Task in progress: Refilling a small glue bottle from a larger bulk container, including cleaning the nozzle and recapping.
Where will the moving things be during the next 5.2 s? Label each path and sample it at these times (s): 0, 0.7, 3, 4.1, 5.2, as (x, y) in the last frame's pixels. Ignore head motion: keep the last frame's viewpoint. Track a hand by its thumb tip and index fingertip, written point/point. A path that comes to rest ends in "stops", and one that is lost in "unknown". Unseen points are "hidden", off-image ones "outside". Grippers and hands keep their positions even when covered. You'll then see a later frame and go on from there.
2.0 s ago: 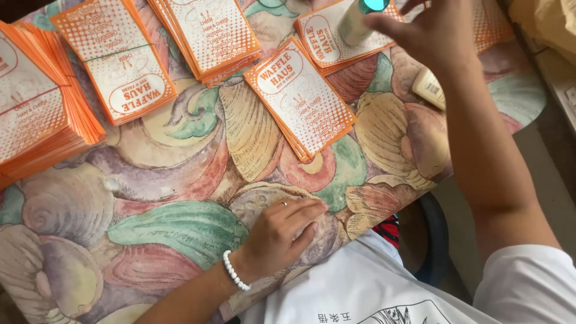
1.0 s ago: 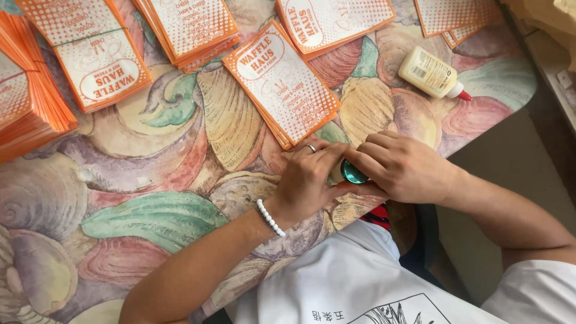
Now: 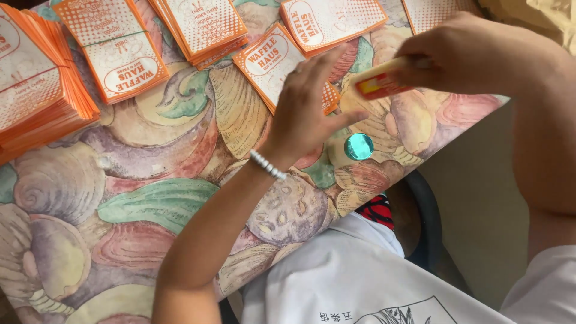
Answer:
small glue bottle with red and yellow label: (383, 79) (357, 61) stops
white nozzle cap with red tip: (421, 63) (377, 40) (365, 53) stops
dark cloth rag: hidden hidden outside (380, 40) outside
left hand: (370, 116)/(346, 49) (373, 79)/(364, 49) (367, 77)/(366, 54) (373, 81)/(368, 59) (372, 81)/(364, 57)
right hand: (399, 74)/(414, 73) (371, 66)/(373, 39) outside (397, 13)/(396, 26) (373, 50)/(371, 48)

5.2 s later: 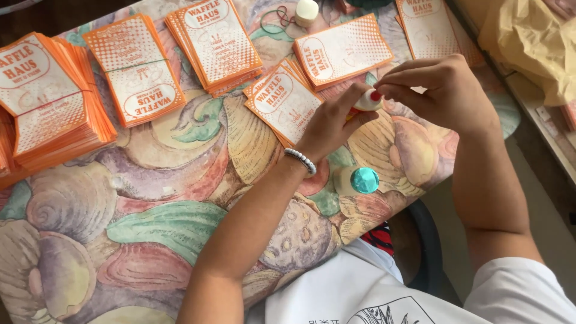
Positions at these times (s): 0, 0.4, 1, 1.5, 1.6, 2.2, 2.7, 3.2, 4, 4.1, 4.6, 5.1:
small glue bottle with red and yellow label: (365, 103) (366, 101) (362, 102) (370, 107) (373, 112) (382, 115) (379, 104) (371, 122) (372, 99) (369, 101) (371, 124) (369, 126)
white nozzle cap with red tip: (374, 96) (375, 95) (375, 92) (385, 95) (388, 99) (396, 95) (404, 91) (396, 112) (402, 93) (397, 92) (394, 111) (388, 112)
left hand: (378, 117)/(371, 96) (379, 114)/(371, 95) (381, 118)/(369, 94) (388, 121)/(389, 109) (389, 126)/(395, 110) (389, 129)/(385, 124) (403, 128)/(390, 120) (389, 156)/(380, 144) (389, 114)/(392, 102) (386, 111)/(394, 100) (391, 151)/(386, 141) (389, 147)/(381, 140)
right hand: (380, 93)/(379, 90) (389, 84)/(382, 87) (385, 109)/(393, 86) (368, 108)/(384, 104) (371, 114)/(386, 109) (372, 76)/(382, 89) (383, 123)/(386, 84) (369, 136)/(375, 114) (365, 109)/(383, 86) (366, 97)/(381, 88) (390, 139)/(404, 42) (377, 130)/(381, 68)

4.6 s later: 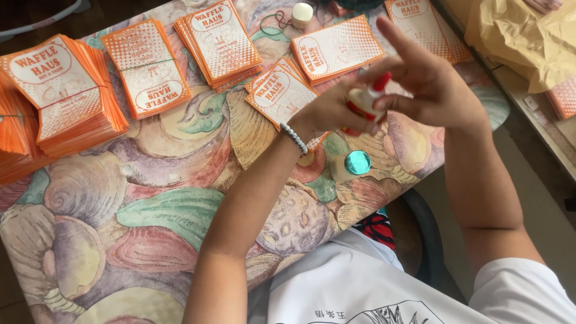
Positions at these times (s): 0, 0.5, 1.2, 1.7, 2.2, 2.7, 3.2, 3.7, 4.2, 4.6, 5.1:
white nozzle cap with red tip: (379, 86) (375, 89) (381, 89) (380, 93) (382, 85) (378, 82) (376, 85) (382, 76) (388, 78) (395, 77) (404, 78)
left hand: (381, 129)/(376, 119) (380, 127)/(372, 121) (384, 123)/(375, 116) (383, 139)/(384, 125) (385, 118)/(375, 115) (386, 111)/(370, 108) (380, 127)/(381, 117) (384, 122)/(379, 107) (387, 121)/(381, 106) (384, 115)/(383, 99) (386, 109)/(387, 95)
right hand: (378, 113)/(383, 21) (367, 108)/(366, 48) (379, 119)/(380, 39) (388, 123)/(368, 51) (386, 109)/(382, 35) (379, 110)/(388, 30) (382, 100)/(368, 51) (389, 86)/(379, 47) (396, 87)/(385, 48) (401, 91)/(398, 42) (410, 94)/(418, 42)

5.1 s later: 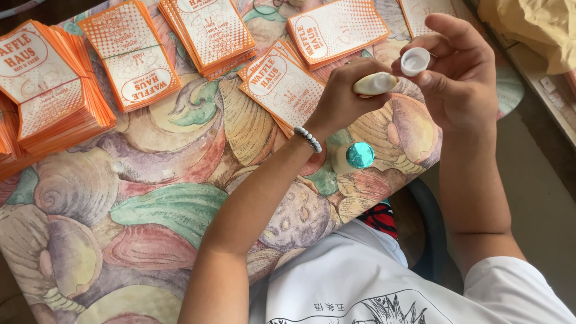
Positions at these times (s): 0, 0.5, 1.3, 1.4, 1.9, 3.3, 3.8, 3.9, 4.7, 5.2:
small glue bottle with red and yellow label: (373, 86) (367, 82) (364, 79) (362, 80) (362, 78) (366, 79) (364, 80) (364, 80) (365, 83) (365, 86)
white nozzle cap with red tip: (415, 61) (424, 57) (417, 57) (415, 58) (413, 61) (393, 73) (390, 79) (389, 80) (388, 88) (386, 93)
left hand: (393, 96)/(395, 80) (389, 94)/(385, 77) (385, 94)/(376, 79) (382, 95)/(371, 81) (382, 99)/(375, 76) (379, 93)/(377, 78) (383, 93)/(378, 79) (384, 94)/(378, 81) (391, 95)/(379, 85) (393, 96)/(379, 86)
right hand: (421, 80)/(432, 20) (428, 71)/(440, 23) (419, 73)/(435, 27) (419, 72)/(434, 28) (415, 76)/(428, 34) (398, 82)/(406, 49) (395, 87)/(401, 55) (394, 88)/(401, 56) (392, 96)/(402, 52) (391, 100)/(408, 47)

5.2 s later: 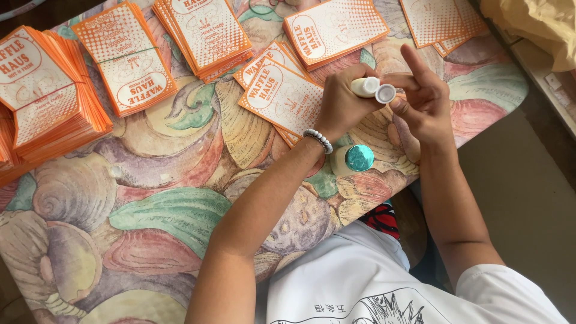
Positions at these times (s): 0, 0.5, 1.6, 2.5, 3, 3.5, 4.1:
translucent bulk glue bottle: (341, 161) (341, 161) (341, 161) (347, 163) (339, 182) (330, 240) (324, 202)
shiny teal screw cap: (359, 157) (359, 157) (359, 157) (359, 156) (354, 179) (346, 243) (367, 131)
small glue bottle with red and yellow label: (364, 87) (363, 86) (360, 74) stops
white nozzle cap with red tip: (385, 94) (386, 92) (390, 78) stops
left hand: (393, 96)/(378, 86) (391, 91)/(382, 78) (372, 92)/(365, 64) (330, 80)/(342, 43) (360, 185)/(356, 171) (324, 264)/(346, 252) (321, 244)/(338, 226)
right hand: (391, 100)/(407, 45) (391, 100)/(409, 45) (390, 85)/(404, 47) (337, 173)/(352, 145) (335, 184)/(349, 170) (363, 268)/(344, 255) (366, 152)/(372, 126)

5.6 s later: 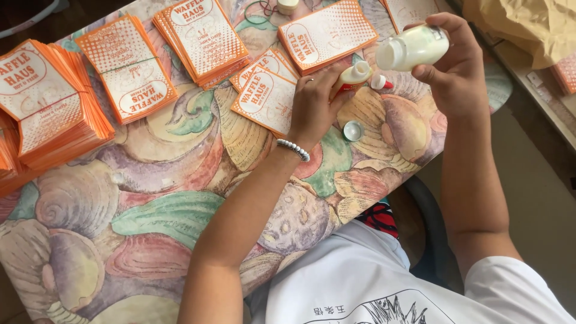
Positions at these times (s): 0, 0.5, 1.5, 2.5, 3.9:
translucent bulk glue bottle: (416, 48) (412, 41) (410, 35) stops
right hand: (415, 72)/(429, 23) (406, 69)/(424, 11) (403, 68)/(418, 6) (402, 64)/(409, 3) (399, 65)/(412, 1)

